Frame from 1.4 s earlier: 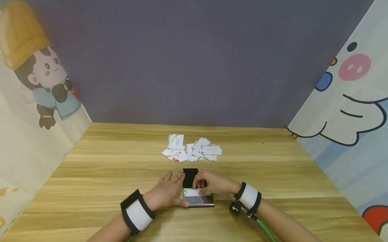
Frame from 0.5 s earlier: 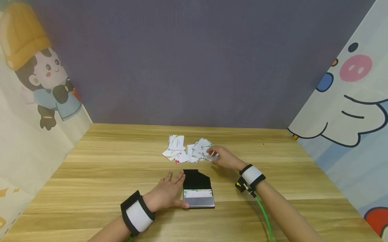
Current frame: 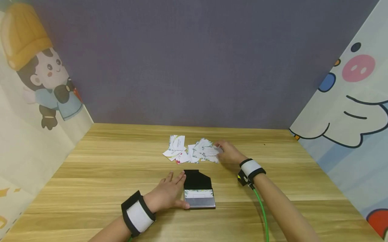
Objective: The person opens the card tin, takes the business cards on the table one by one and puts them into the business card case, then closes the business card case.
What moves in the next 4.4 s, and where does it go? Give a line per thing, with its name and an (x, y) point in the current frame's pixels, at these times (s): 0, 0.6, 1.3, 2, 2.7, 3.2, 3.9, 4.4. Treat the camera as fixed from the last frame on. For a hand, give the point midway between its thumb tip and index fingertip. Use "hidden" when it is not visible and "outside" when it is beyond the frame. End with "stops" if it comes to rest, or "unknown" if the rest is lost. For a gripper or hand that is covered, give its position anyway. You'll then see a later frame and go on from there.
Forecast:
white business card with leafy border: (212, 151) (211, 152) (213, 152) (215, 155) (202, 166) (198, 175) (198, 187) (198, 192)
right hand: (217, 151) (216, 151) (217, 153) (220, 149) (206, 159) (202, 168) (201, 180) (201, 187)

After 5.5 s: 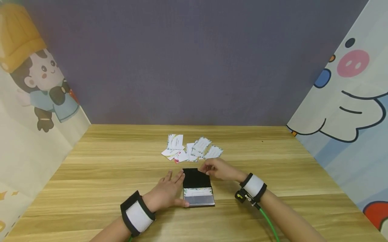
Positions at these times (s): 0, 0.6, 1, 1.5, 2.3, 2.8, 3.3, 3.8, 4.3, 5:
white business card with leafy border: (213, 153) (213, 156) (213, 155) (213, 156) (214, 158) (215, 159) (213, 160) (206, 166) (199, 174) (198, 182)
right hand: (206, 173) (216, 155) (216, 154) (217, 155) (215, 158) (216, 157) (213, 155) (206, 161) (199, 169) (197, 177)

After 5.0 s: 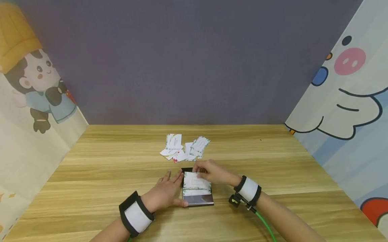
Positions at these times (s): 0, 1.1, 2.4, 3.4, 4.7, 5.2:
white business card with leafy border: (197, 182) (197, 189) stops
white business card with leafy border: (200, 143) (200, 143) (200, 143) (199, 144) (201, 148) (206, 149)
right hand: (196, 176) (195, 186) (196, 182) (204, 149) (204, 147) (207, 146)

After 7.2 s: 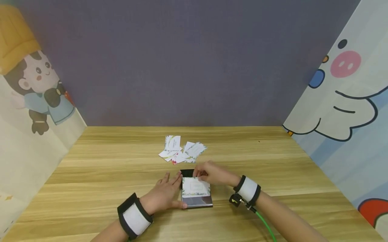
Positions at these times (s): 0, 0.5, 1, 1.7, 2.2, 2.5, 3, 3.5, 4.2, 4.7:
right hand: (198, 181) (197, 186) (197, 191) (195, 184) (197, 162) (198, 155) (201, 148) (202, 148) (202, 151) (204, 151)

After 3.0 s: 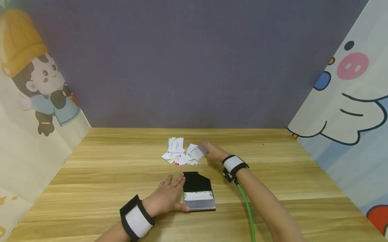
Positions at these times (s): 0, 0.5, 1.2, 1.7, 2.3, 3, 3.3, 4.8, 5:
white business card with leafy border: (198, 153) (198, 153) (199, 154) (202, 156) (200, 167) (199, 183) (199, 189) (197, 195) (197, 195)
right hand: (204, 150) (205, 150) (205, 153) (207, 153) (208, 163) (205, 178) (205, 183) (203, 194) (202, 196)

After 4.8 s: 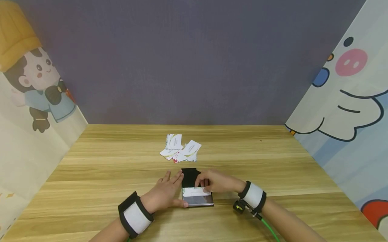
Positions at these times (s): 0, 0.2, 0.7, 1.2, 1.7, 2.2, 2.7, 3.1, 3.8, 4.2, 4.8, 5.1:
white business card with gold curves: (191, 149) (191, 149) (191, 149) (191, 149) (189, 149) (189, 150) (191, 149) (194, 150) (197, 153) (197, 163) (197, 179) (197, 183)
right hand: (201, 191) (201, 192) (199, 181) (199, 155) (196, 147) (195, 148) (197, 148) (198, 148) (201, 148) (202, 158) (202, 173) (201, 177)

